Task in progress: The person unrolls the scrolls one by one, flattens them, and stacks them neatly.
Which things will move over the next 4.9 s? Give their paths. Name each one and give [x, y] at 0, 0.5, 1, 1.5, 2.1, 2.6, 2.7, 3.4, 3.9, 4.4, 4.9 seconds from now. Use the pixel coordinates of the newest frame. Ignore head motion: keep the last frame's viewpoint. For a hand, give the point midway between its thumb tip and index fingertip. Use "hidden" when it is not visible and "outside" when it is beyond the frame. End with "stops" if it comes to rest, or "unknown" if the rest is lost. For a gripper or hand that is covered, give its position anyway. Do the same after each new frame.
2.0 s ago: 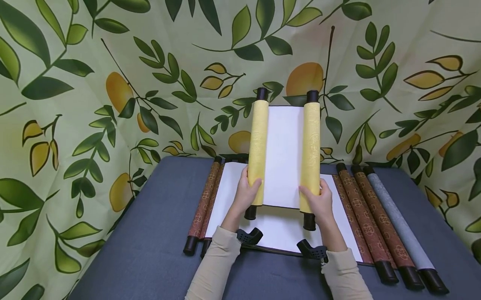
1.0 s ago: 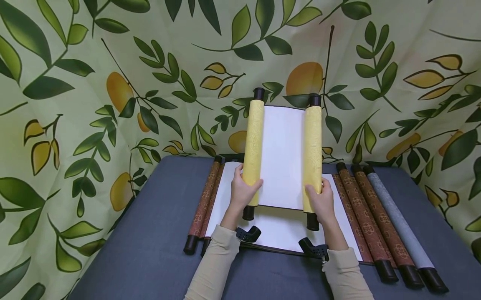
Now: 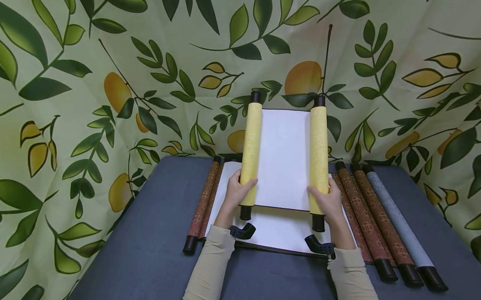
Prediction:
left hand: [256, 176] [250, 171] [248, 171] [253, 173] [248, 172] [247, 172] [247, 173] [243, 171] [245, 170] [240, 171] [240, 171]
right hand: [318, 184] [321, 183] [324, 183] [323, 183] [327, 185] [329, 183] [328, 183] [335, 183] [334, 185] [339, 185] [339, 185]

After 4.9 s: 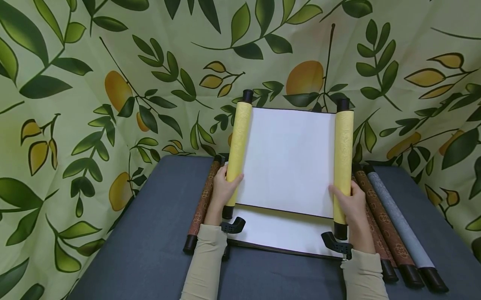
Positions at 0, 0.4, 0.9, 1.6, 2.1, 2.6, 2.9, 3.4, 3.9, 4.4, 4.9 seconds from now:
yellow scroll with black end caps: [289, 161] [289, 161] [288, 162] [288, 164] [288, 165] [288, 164] [287, 165] [284, 168] [285, 168] stops
left hand: [241, 170] [238, 169] [233, 167] [231, 169] [229, 170] [228, 171] [221, 170] [223, 175] [220, 173] [216, 173] [215, 172]
right hand: [340, 185] [344, 185] [349, 183] [348, 184] [351, 184] [357, 181] [359, 181] [356, 185] [360, 188] [361, 188] [364, 188]

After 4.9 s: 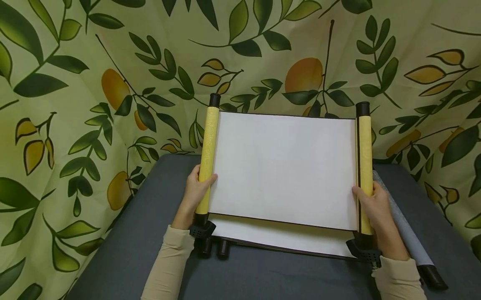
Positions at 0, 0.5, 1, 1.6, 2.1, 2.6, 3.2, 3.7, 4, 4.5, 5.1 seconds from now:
yellow scroll with black end caps: [285, 170] [283, 171] [282, 170] [281, 170] [281, 170] [281, 171] [279, 170] [279, 171] [278, 172] [277, 176] [270, 183]
left hand: [213, 171] [211, 173] [206, 168] [207, 169] [203, 170] [201, 168] [197, 168] [192, 165] [190, 165] [192, 167] [186, 172]
right hand: [363, 186] [364, 187] [362, 188] [367, 186] [366, 187] [368, 186] [370, 184] [373, 183] [375, 182] [377, 184] [366, 188]

